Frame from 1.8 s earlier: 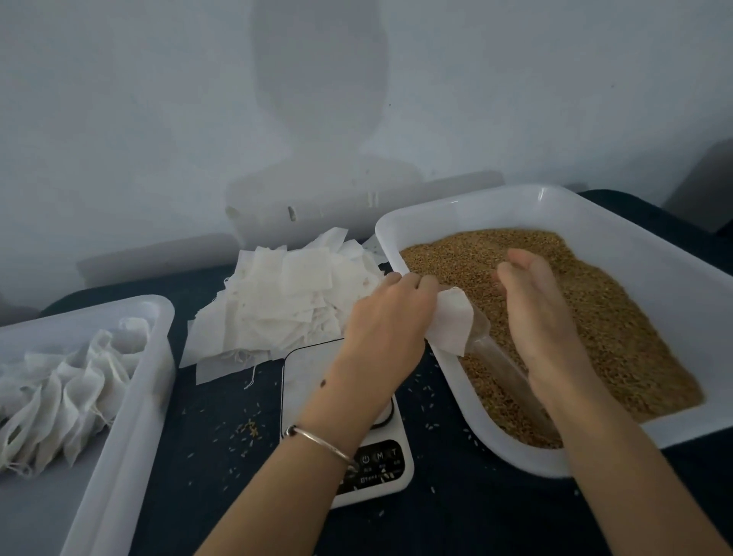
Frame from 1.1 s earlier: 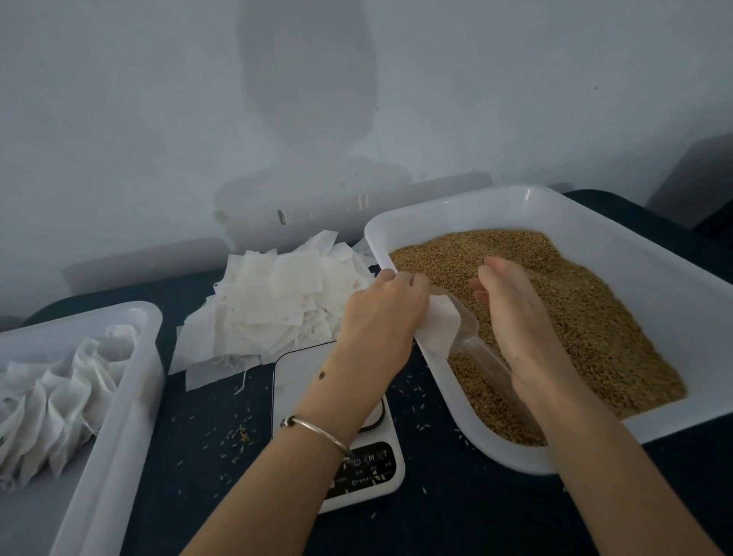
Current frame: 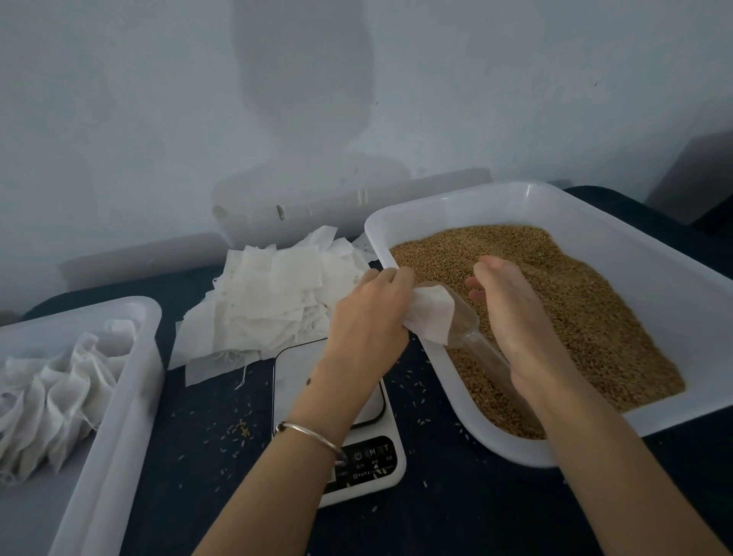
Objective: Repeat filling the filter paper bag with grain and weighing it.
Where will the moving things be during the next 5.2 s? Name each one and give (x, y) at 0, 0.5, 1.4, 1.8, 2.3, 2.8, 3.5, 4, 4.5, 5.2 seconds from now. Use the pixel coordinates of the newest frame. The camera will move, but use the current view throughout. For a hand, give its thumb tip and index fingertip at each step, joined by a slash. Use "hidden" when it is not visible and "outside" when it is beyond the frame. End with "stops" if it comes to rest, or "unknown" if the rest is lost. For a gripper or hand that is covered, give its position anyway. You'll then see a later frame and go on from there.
white filter paper bag: (427, 313) (419, 302) (319, 349) (361, 367) (361, 367) (361, 367) (346, 276) (430, 296) (424, 297) (311, 345)
left hand: (385, 306)/(404, 289) (387, 307)/(396, 291) (314, 328)/(262, 284) (137, 368)/(157, 359) (153, 366)/(169, 358) (290, 332)/(271, 306) (371, 277)/(372, 267) (368, 295)/(402, 272) (371, 300)/(399, 273) (356, 337)/(306, 292)
right hand: (481, 263)/(478, 250) (479, 263)/(475, 250) (474, 266)/(470, 254) (470, 266)/(464, 255) (470, 266)/(464, 255) (470, 265)/(465, 254) (473, 266)/(470, 251) (485, 263)/(481, 248) (483, 265)/(478, 250) (480, 265)/(470, 253)

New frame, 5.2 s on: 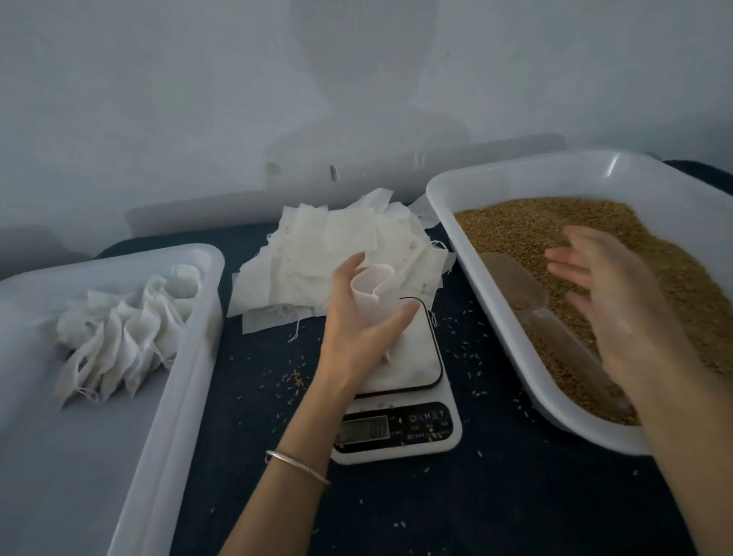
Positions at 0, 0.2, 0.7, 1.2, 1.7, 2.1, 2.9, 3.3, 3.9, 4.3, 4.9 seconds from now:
clear plastic scoop: (541, 319) (541, 319) (541, 319) (541, 319) (533, 313) (598, 309) (556, 266) (476, 280) stops
white filter paper bag: (377, 303) (346, 329) (346, 329) (346, 329) (346, 328) (371, 329) (376, 332) (366, 337) (370, 339) stops
left hand: (420, 300)/(371, 251) (324, 269)/(303, 238) (225, 290)/(240, 266) (281, 316)/(289, 301) (310, 315)/(320, 319) (352, 280)/(356, 293) (357, 281)/(358, 299) (351, 282)/(354, 300) (363, 282)/(366, 298) stops
right hand: (568, 233)/(554, 221) (566, 233)/(553, 221) (560, 232)/(549, 223) (534, 271)/(542, 257) (539, 331)/(548, 337) (604, 309)/(633, 325) (604, 293)/(549, 257) (496, 304)/(477, 289) (479, 266)/(473, 283) (489, 281)/(483, 279) (488, 274)/(495, 282)

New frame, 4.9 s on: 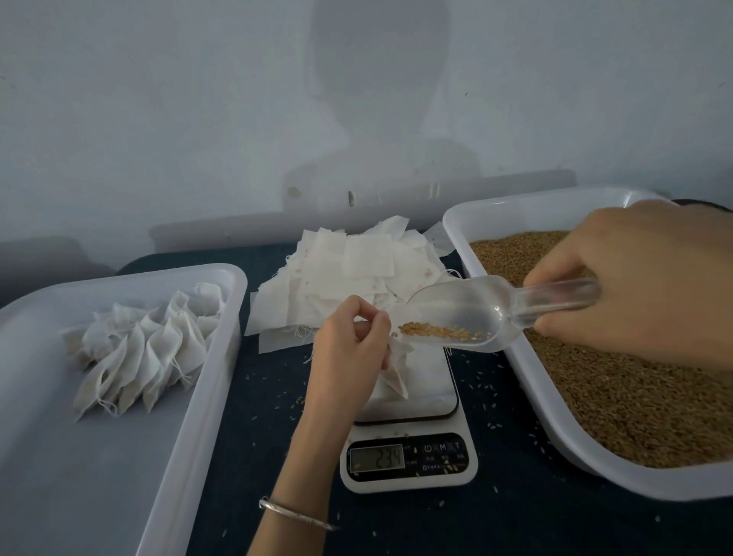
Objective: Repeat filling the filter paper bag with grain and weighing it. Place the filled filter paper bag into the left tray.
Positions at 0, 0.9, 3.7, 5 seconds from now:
clear plastic scoop: (495, 310) (556, 308) (565, 361) (565, 361)
white filter paper bag: (395, 367) (350, 384) hidden (69, 385)
left hand: (381, 311)/(385, 328) (274, 306)/(304, 321) unknown
right hand: (513, 311)/(519, 318) (564, 330)/(568, 315) unknown

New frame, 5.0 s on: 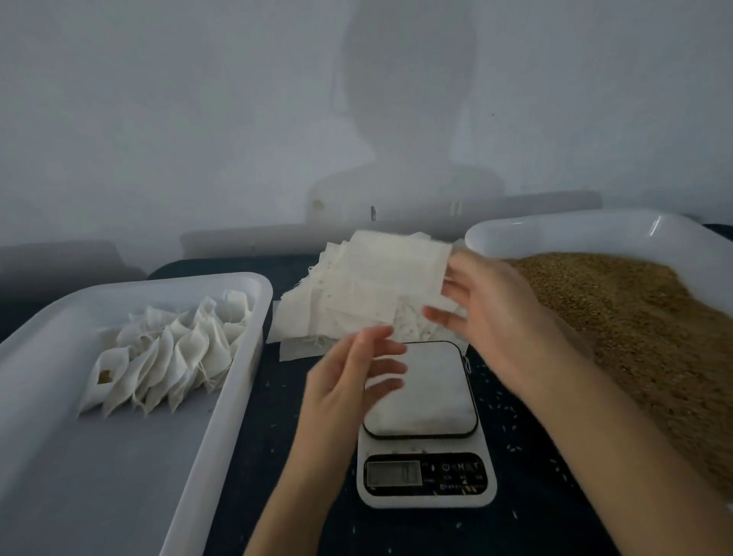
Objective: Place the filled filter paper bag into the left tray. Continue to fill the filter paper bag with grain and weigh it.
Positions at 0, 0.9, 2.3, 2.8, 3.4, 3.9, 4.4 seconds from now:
clear plastic scoop: (591, 387) (591, 387) (591, 387) (591, 387) (591, 387) (647, 319) (581, 295)
white filter paper bag: (399, 264) (429, 396) (431, 401) (424, 397) (458, 418) (439, 412) (439, 415)
left hand: (372, 335)/(399, 334) (445, 421)/(473, 398) (427, 416)/(435, 410) (466, 444)/(475, 417) (479, 411)/(484, 393) (477, 414)/(475, 390) (479, 414)/(477, 400)
right hand: (434, 256)/(410, 253) (437, 389)/(452, 436) (461, 417)/(467, 432) (441, 420)/(430, 436) (550, 351)/(535, 355) (670, 326)/(689, 337) (594, 304)/(599, 321)

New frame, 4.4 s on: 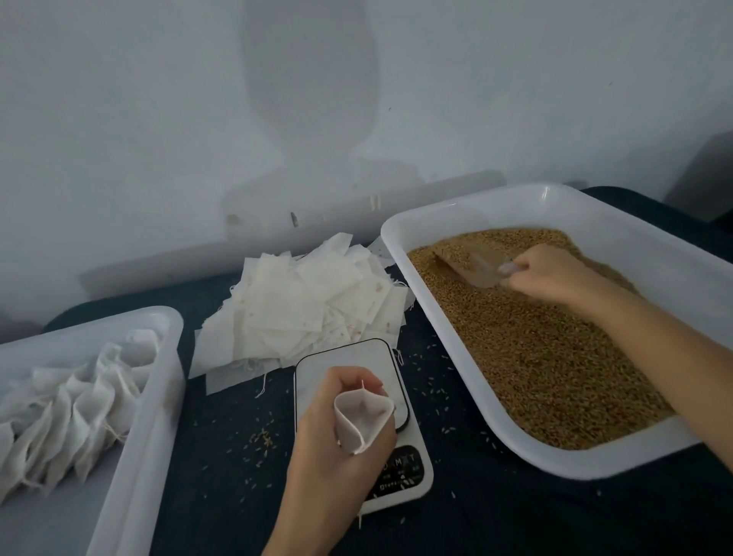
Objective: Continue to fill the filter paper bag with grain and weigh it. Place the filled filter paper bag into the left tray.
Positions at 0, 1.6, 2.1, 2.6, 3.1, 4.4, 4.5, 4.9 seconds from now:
clear plastic scoop: (490, 271) hidden hidden hidden (485, 277) (478, 344) stops
white filter paper bag: (363, 420) hidden hidden hidden (364, 376) (364, 376) (344, 381) (302, 369)

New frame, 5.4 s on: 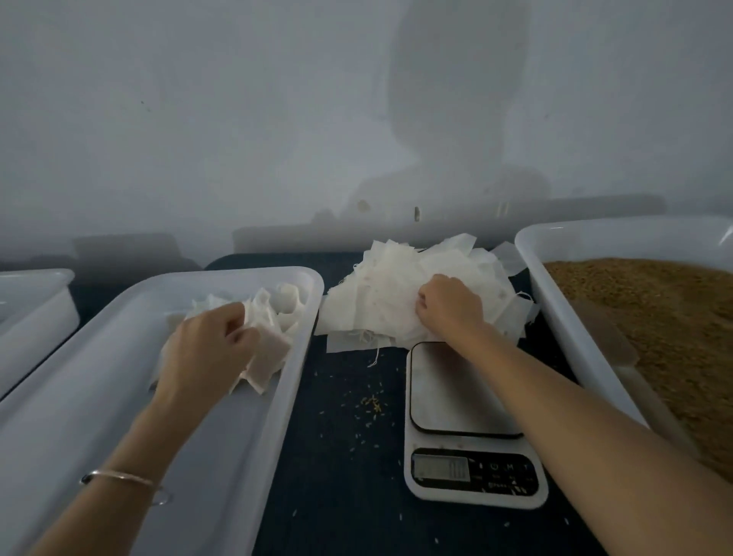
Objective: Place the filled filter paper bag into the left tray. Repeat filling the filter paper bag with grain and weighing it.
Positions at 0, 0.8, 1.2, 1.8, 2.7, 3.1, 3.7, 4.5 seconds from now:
clear plastic scoop: (624, 369) (624, 369) (624, 369) (624, 369) (624, 369) (624, 369) (628, 368) (633, 315)
white filter paper bag: (407, 289) (441, 289) (521, 349) (503, 356) (520, 388) (535, 408) (515, 363) (520, 370)
left hand: (240, 330)/(228, 348) (294, 309)/(295, 299) (493, 379)/(511, 388) (469, 366)/(485, 389) (508, 390)/(490, 420) (545, 450)/(522, 341) (496, 376)/(500, 351) (505, 358)/(477, 315)
right hand: (422, 295)/(426, 305) (462, 281)/(454, 279) (517, 352)/(480, 338) (490, 380)/(500, 338) (509, 396)/(494, 401) (483, 400)/(498, 434) (601, 363)/(649, 379) (644, 323)/(642, 329)

